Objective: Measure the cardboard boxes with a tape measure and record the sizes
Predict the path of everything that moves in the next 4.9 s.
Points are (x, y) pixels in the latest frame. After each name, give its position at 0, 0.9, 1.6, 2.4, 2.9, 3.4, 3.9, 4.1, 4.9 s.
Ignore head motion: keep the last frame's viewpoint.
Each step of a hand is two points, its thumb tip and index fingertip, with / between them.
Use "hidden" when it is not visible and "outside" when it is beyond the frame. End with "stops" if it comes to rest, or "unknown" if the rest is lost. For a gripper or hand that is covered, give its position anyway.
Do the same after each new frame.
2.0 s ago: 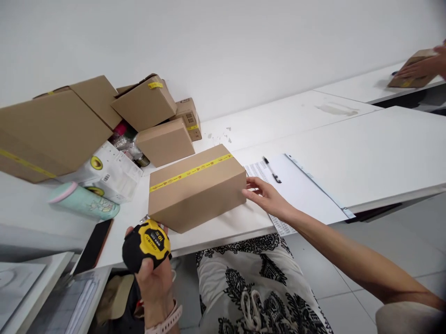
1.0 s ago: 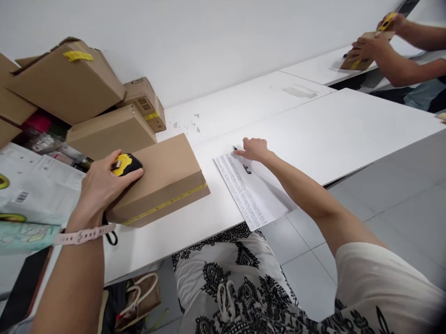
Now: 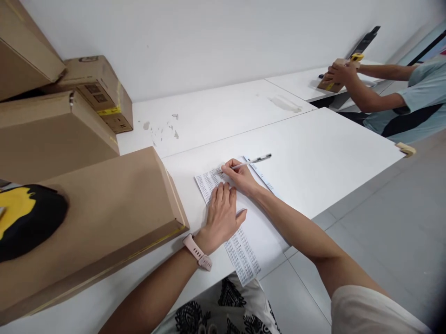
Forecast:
pen with black cap: (247, 163) (238, 161) (238, 161) (239, 161) (239, 160) (240, 161) stops

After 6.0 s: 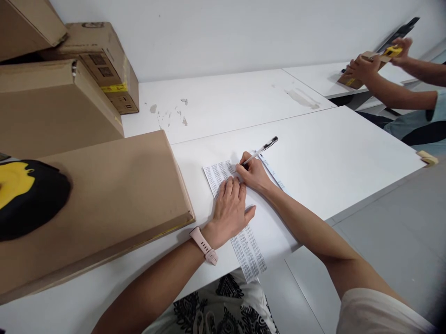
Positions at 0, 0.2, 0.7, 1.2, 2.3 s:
pen with black cap: (258, 152) (264, 153) (241, 180) (241, 180) hidden
left hand: (255, 205)/(242, 182) (255, 205)/(243, 183) (251, 219)/(254, 222) unknown
right hand: (239, 167)/(243, 168) (239, 163)/(243, 165) (249, 162)/(234, 152) (245, 158)/(235, 151) unknown

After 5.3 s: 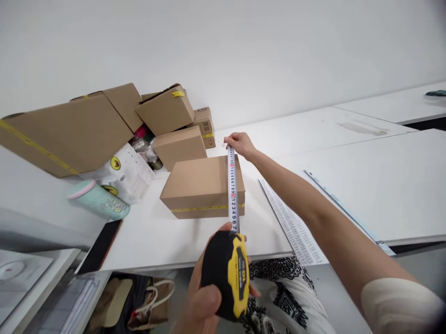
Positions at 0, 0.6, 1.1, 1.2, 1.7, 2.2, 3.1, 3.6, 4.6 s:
brown cardboard box with yellow tape stripe: (203, 186) (203, 186) (203, 186) (203, 186) (208, 187) (198, 184) (213, 164) stops
yellow and black tape measure: hidden hidden hidden hidden (159, 224) (184, 208) (188, 211) (188, 225) (199, 227)
right hand: (224, 140)/(226, 145) (222, 154)/(227, 155) (229, 145)/(229, 152) (240, 141)/(233, 150) (241, 167)/(233, 169) (239, 164)/(236, 175) (256, 154)/(251, 155) (238, 137)/(232, 142) (232, 175)/(214, 167)

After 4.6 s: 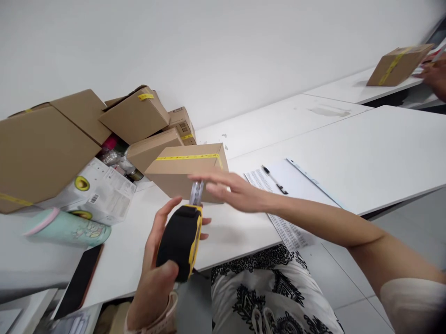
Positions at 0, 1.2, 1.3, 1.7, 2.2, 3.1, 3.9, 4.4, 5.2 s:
brown cardboard box with yellow tape stripe: (187, 170) (196, 193) (195, 191) (193, 195) stops
yellow and black tape measure: (180, 242) (147, 196) (151, 189) (186, 174) (180, 178) stops
pen with black cap: (275, 180) (275, 180) (275, 180) (275, 178) (278, 154) (284, 161) (287, 157) stops
left hand: (181, 255)/(179, 199) (148, 186)/(141, 180) (164, 183)/(147, 175) (200, 177)/(187, 163) (294, 209)/(295, 195) (291, 201)/(277, 184) stops
right hand: (205, 181)/(186, 175) (223, 172)/(225, 164) (230, 168)/(229, 165) (274, 171)/(280, 173) (273, 158)/(269, 156) (268, 165)/(274, 167) (271, 170)/(275, 171) stops

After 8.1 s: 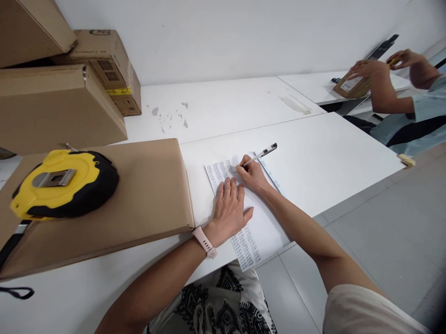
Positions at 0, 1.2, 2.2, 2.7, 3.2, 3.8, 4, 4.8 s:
yellow and black tape measure: (66, 184) (66, 184) (94, 170) (102, 158) (90, 178) outside outside outside
pen with black cap: (258, 156) (263, 159) (239, 178) stops
left hand: (252, 206)/(240, 185) (253, 206)/(241, 185) (114, 194)/(42, 161) (58, 194)/(61, 174) unknown
right hand: (238, 168)/(243, 170) (240, 162)/(242, 164) (242, 164)/(235, 161) unknown

